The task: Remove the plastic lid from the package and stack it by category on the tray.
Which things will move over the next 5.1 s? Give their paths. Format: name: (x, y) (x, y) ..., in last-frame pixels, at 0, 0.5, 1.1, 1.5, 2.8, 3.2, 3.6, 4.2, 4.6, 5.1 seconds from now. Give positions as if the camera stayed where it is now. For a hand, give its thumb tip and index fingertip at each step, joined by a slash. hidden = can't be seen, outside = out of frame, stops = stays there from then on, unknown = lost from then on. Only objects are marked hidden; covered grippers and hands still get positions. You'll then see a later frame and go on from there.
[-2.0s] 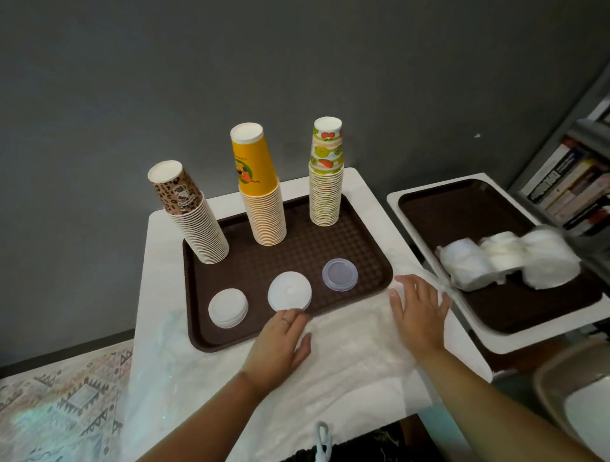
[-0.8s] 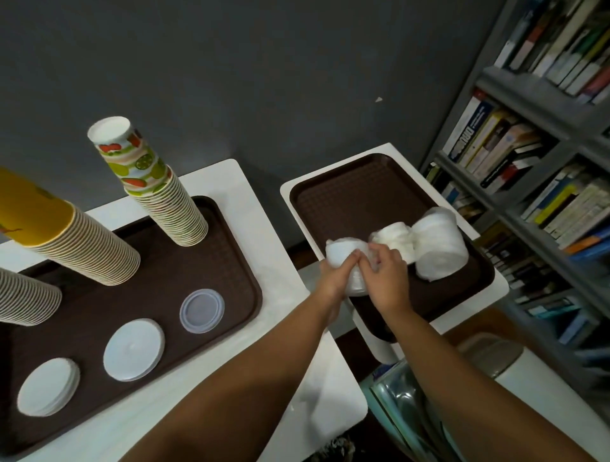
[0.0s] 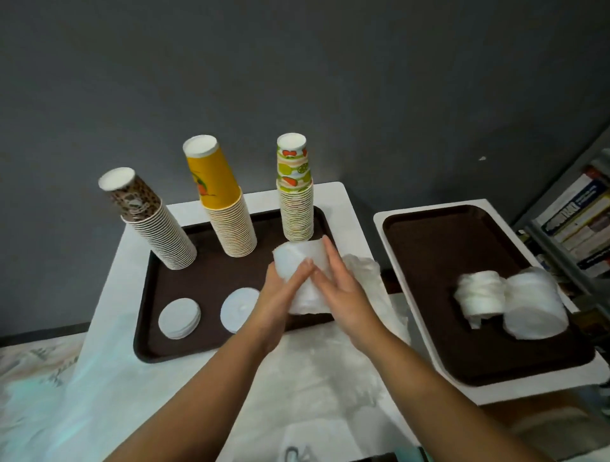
clear plastic lid bag: (303, 273) (210, 312) (215, 363) (219, 378) (218, 381) (224, 391) (226, 353) (229, 382) (238, 381) (264, 370)
left hand: (313, 260)/(301, 252) (192, 292)/(219, 292) (177, 365)/(193, 340) (212, 361)/(195, 347) (180, 354)/(176, 352) (221, 379)/(218, 359) (190, 334)/(198, 328) (209, 358)/(213, 351) (209, 360)/(203, 346) (219, 354)/(239, 347)
right hand: (306, 261)/(320, 230) (238, 292)/(233, 302) (257, 318)/(253, 317) (227, 337)/(229, 336) (249, 342)/(218, 332) (189, 374)/(206, 330) (271, 326)/(260, 325) (244, 361)/(243, 341) (276, 348)/(282, 343) (295, 342)/(294, 339)

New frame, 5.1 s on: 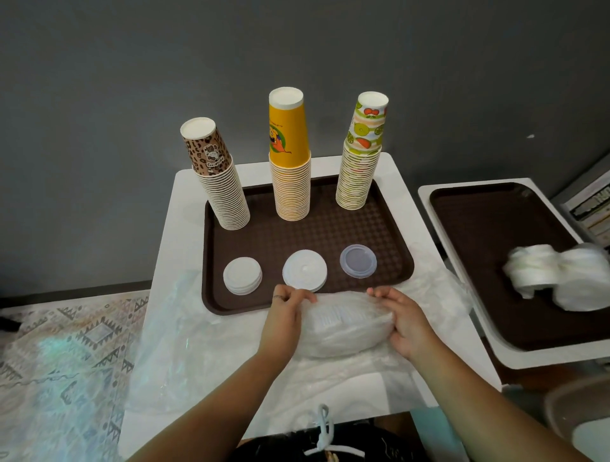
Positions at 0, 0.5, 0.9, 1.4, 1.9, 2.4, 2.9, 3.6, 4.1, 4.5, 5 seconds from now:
clear plastic lid bag: (343, 325) (340, 327) (346, 338) (339, 333) (331, 338) (322, 344) (327, 337) stops
stack of translucent lids: hidden hidden hidden hidden hidden hidden hidden hidden hidden (355, 242) (361, 225)
stack of translucent lids: hidden hidden (325, 337) (315, 334) (317, 323) (306, 324) (289, 279) (363, 260) (366, 249) (383, 245) (404, 245)
stack of translucent lids: hidden hidden (352, 336) (347, 333) (349, 323) (339, 325) (338, 330) stops
left hand: (295, 308)/(315, 303) (305, 305)/(304, 283) (350, 357)/(324, 300) (332, 359)/(305, 304) (341, 326)/(305, 296) (312, 330)/(289, 297) (300, 290)/(271, 246) (369, 284)/(359, 231) (379, 266)/(363, 220) (374, 256)/(365, 219) (370, 238)/(360, 206)
right hand: (370, 301)/(374, 297) (377, 308)/(372, 305) (360, 334)/(359, 305) (359, 340)/(349, 317) (331, 342)/(322, 307) (324, 345)/(316, 302) (322, 308)/(325, 264) (372, 256)/(349, 247) (373, 243)/(353, 240) (383, 229)/(360, 236) (413, 231)/(384, 234)

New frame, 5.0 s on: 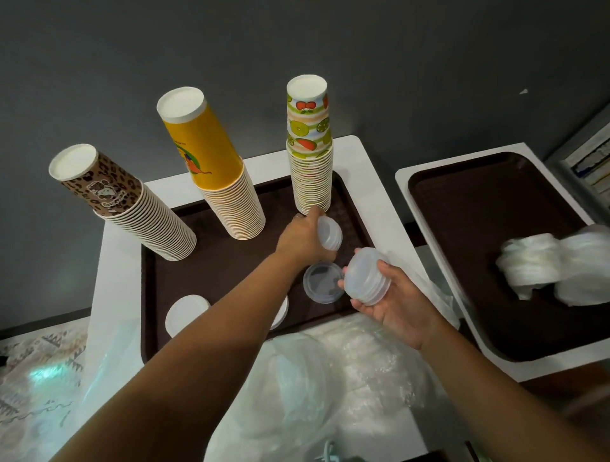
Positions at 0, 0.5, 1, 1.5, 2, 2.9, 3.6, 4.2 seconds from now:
clear plastic lid bag: (284, 391) (284, 391) (284, 391) (284, 391) (284, 391) (290, 389) (299, 378) (288, 385)
stack of translucent lids: (366, 276) (376, 280) (325, 276) (330, 283) (331, 284) (330, 292) stops
stack of translucent lids: (299, 379) (299, 379) (299, 379) (299, 379) (299, 379) (295, 365) (289, 365) (262, 333)
left hand: (336, 254)/(322, 214) (335, 227)/(315, 200) (322, 262)/(317, 249) (318, 274)/(307, 260) (308, 276)/(296, 255) (311, 377)/(288, 343) (302, 387)/(271, 330) (267, 346)/(226, 289)
right hand: (373, 263)/(348, 253) (381, 266)/(353, 261) (329, 260)/(323, 264) (338, 280)/(343, 265) (329, 295)/(329, 283) (315, 362)/(323, 368) (328, 359)/(308, 344) (319, 354)/(315, 352)

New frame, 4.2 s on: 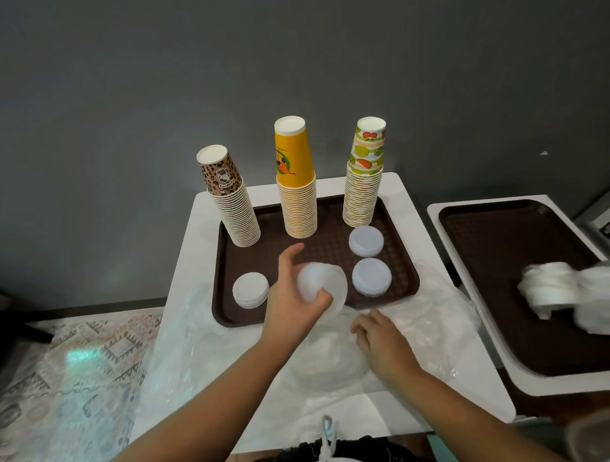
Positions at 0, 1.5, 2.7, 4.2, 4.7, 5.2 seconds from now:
clear plastic lid bag: (327, 352) (332, 343) (332, 343) (332, 343) (332, 343) (327, 270)
stack of translucent lids: (321, 287) (394, 254) (404, 258) (374, 271) stops
left hand: (327, 292)/(304, 244) (383, 250)/(375, 218) (398, 251)/(400, 237) (363, 268)/(352, 253) (332, 270)/(339, 275) (345, 267)/(336, 269)
right hand: (356, 327)/(352, 328) (401, 234)/(376, 238) (413, 234)/(382, 244) (384, 267)/(390, 252) (350, 318)/(353, 303) (328, 240)/(320, 238)

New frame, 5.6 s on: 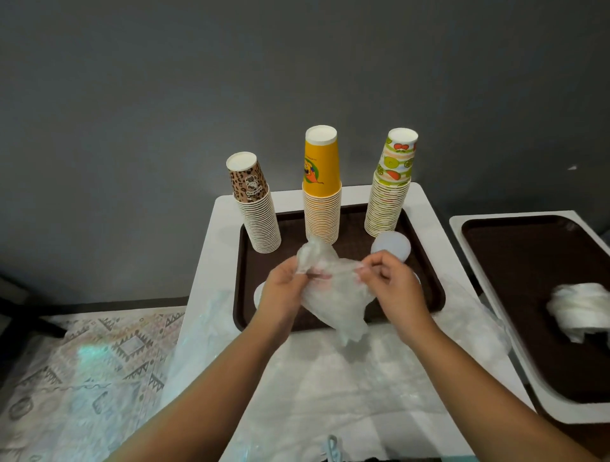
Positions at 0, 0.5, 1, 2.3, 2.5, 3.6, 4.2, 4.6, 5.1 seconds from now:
clear plastic lid bag: (335, 291) (351, 293) (365, 317) (350, 368) (360, 364) (446, 351) stops
bag of white lids: (580, 310) (580, 310) (580, 310) (580, 310) (580, 310) (580, 310) (580, 310) (583, 305) (566, 305)
left hand: (311, 270)/(323, 266) (268, 275)/(269, 265) (348, 319)/(356, 311) (332, 375)/(330, 342) (331, 375)/(330, 341) (369, 334)/(364, 320) (539, 307)/(527, 265) (576, 306)/(546, 272) (588, 313)/(551, 295)
right hand: (356, 267)/(360, 269) (429, 242)/(421, 243) (388, 262)/(378, 264) (360, 363)/(361, 328) (381, 357)/(391, 336) (424, 327)/(418, 316) (564, 317)/(568, 302) (609, 315)/outside (591, 318)/(600, 309)

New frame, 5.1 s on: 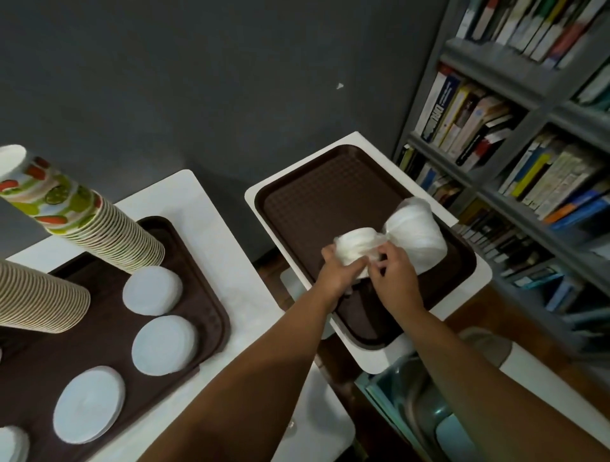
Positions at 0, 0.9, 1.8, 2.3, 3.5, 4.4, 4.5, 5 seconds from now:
bag of white lids: (357, 250) (219, 301) (70, 460) outside outside outside outside outside
left hand: (366, 258)/(340, 248) (206, 326)/(190, 301) outside outside outside outside outside outside
right hand: (371, 261)/(378, 245) (190, 323)/(197, 277) outside outside outside outside outside outside/(136, 449)

